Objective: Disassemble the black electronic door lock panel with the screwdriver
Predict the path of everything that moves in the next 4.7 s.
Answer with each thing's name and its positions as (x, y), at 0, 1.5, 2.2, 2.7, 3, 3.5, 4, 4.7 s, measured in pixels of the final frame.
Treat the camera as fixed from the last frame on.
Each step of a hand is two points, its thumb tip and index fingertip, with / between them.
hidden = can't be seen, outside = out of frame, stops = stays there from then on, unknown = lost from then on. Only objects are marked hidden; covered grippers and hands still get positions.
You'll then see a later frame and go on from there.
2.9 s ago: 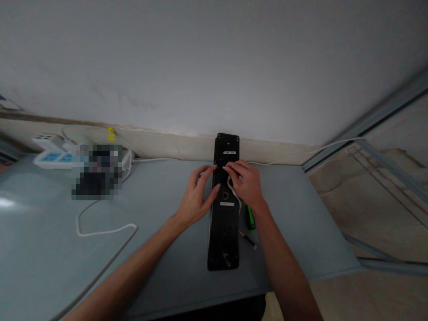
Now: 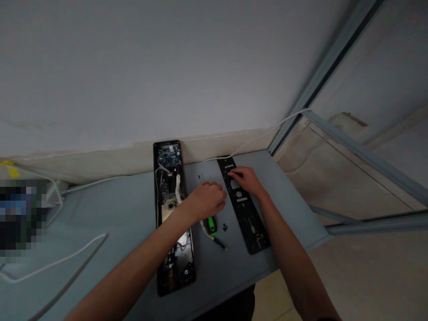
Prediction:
white wrapped connector cable: (199, 219) (181, 214) (158, 208) (173, 225) (198, 213) (231, 201) (234, 201) (222, 187)
left hand: (223, 202)/(222, 201) (167, 177)/(172, 164) (168, 176)/(173, 165) (162, 182)/(179, 178) (190, 169)/(201, 166) (215, 182)/(222, 178) (217, 193)/(220, 193) (177, 193)/(183, 185)

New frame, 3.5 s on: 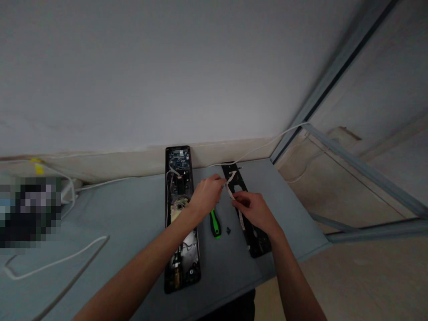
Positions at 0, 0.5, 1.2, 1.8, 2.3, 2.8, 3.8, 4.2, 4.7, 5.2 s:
white wrapped connector cable: (235, 204) (239, 205) (225, 190) (221, 204) stops
square brass cover plate: (179, 211) (179, 211) (179, 211) (180, 216) (179, 218) (223, 212) (229, 211) stops
small dark metal lock insert: hidden hidden hidden hidden hidden hidden hidden hidden (169, 214) (177, 211)
left hand: (220, 186)/(227, 183) (221, 196)/(224, 197) (187, 193)/(192, 187) (165, 204)/(170, 198) (168, 200)/(174, 192) (204, 208)/(213, 204) (217, 215)/(219, 214) (193, 209)/(201, 202) (169, 210)/(177, 200) (175, 205)/(183, 199)
right hand: (232, 202)/(229, 200) (234, 203)/(231, 200) (221, 194)/(219, 192) (178, 215)/(177, 207) (180, 214)/(179, 206) (220, 209)/(219, 203) (227, 208)/(225, 205) (217, 204)/(214, 197) (177, 215)/(176, 209) (189, 209)/(191, 204)

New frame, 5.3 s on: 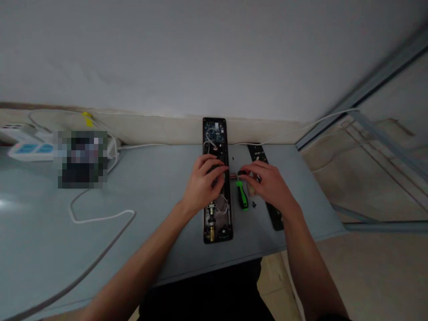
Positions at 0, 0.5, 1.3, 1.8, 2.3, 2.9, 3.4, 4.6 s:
green and black screwdriver: (241, 191) (241, 191) (241, 190) (259, 176) (255, 176) (243, 174) (231, 172) (246, 171)
small dark metal lock insert: (239, 174) (252, 186) (252, 189) stops
left hand: (222, 173)/(230, 170) (246, 188)/(248, 186) (219, 176)/(231, 170) (206, 184)/(208, 168) (206, 180)/(204, 173) (204, 183)/(206, 177) (207, 186)/(205, 166) (214, 182)/(211, 162)
right hand: (240, 177)/(239, 174) (257, 189)/(254, 188) (237, 193)/(240, 185) (254, 176)/(253, 171) (245, 172)/(251, 159) (234, 178)/(239, 169) (225, 173)/(229, 168) (234, 174)/(237, 166)

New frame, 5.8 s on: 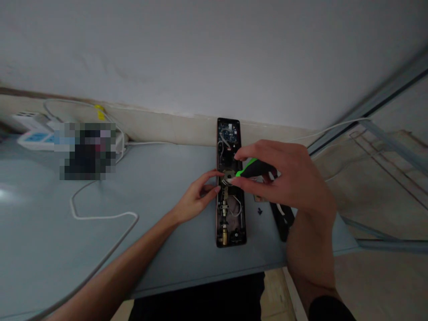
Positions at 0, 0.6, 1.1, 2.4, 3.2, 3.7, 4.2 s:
right hand: (239, 175)/(233, 164) (245, 166)/(230, 158) (243, 172)/(225, 152) (241, 172)/(227, 153) (239, 169)/(229, 154) (240, 165)/(229, 159) (251, 165)/(238, 156)

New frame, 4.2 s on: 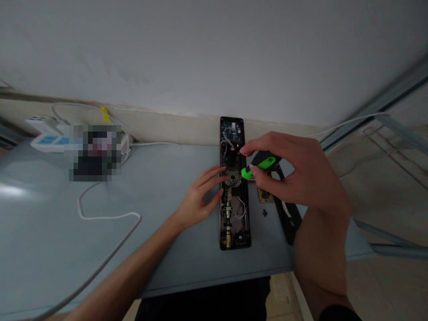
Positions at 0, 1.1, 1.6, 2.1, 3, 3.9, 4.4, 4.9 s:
green and black screwdriver: (258, 167) (342, 170) (338, 176) (273, 170) (246, 181) (243, 178) stops
tiny black screw: (230, 176) (261, 200) (256, 205) stops
left hand: (221, 191)/(231, 179) (259, 199)/(260, 206) (262, 202)/(269, 204) (217, 193)/(228, 182) (223, 200)/(228, 186) stops
right hand: (256, 167)/(241, 158) (337, 168)/(324, 160) (333, 172)/(322, 165) (266, 172)/(259, 163) (228, 182)/(225, 179) (235, 184)/(219, 170) (228, 184)/(217, 174) (236, 182)/(218, 168)

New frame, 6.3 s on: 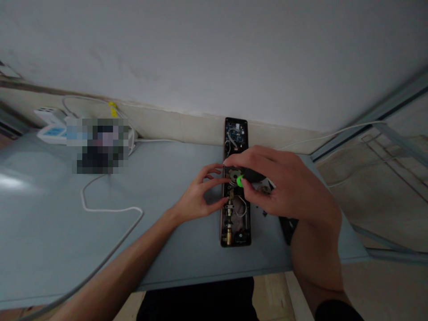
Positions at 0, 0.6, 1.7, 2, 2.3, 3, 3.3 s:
green and black screwdriver: (247, 178) (261, 170) (331, 175) (333, 178) (325, 174) (282, 165) (285, 167)
tiny black screw: (232, 183) (232, 182) (267, 196) (264, 201) (268, 205) hidden hidden
left hand: (226, 197)/(231, 181) (227, 197)/(233, 184) (257, 192)/(259, 201) (256, 195)/(262, 203) (262, 190)/(269, 192) (235, 194)/(245, 183) (235, 193)/(245, 184)
right hand: (242, 179)/(225, 166) (258, 168)/(246, 159) (323, 174)/(308, 160) (324, 176)/(308, 160) (318, 175)/(306, 163) (276, 167)/(269, 163) (279, 167)/(272, 164)

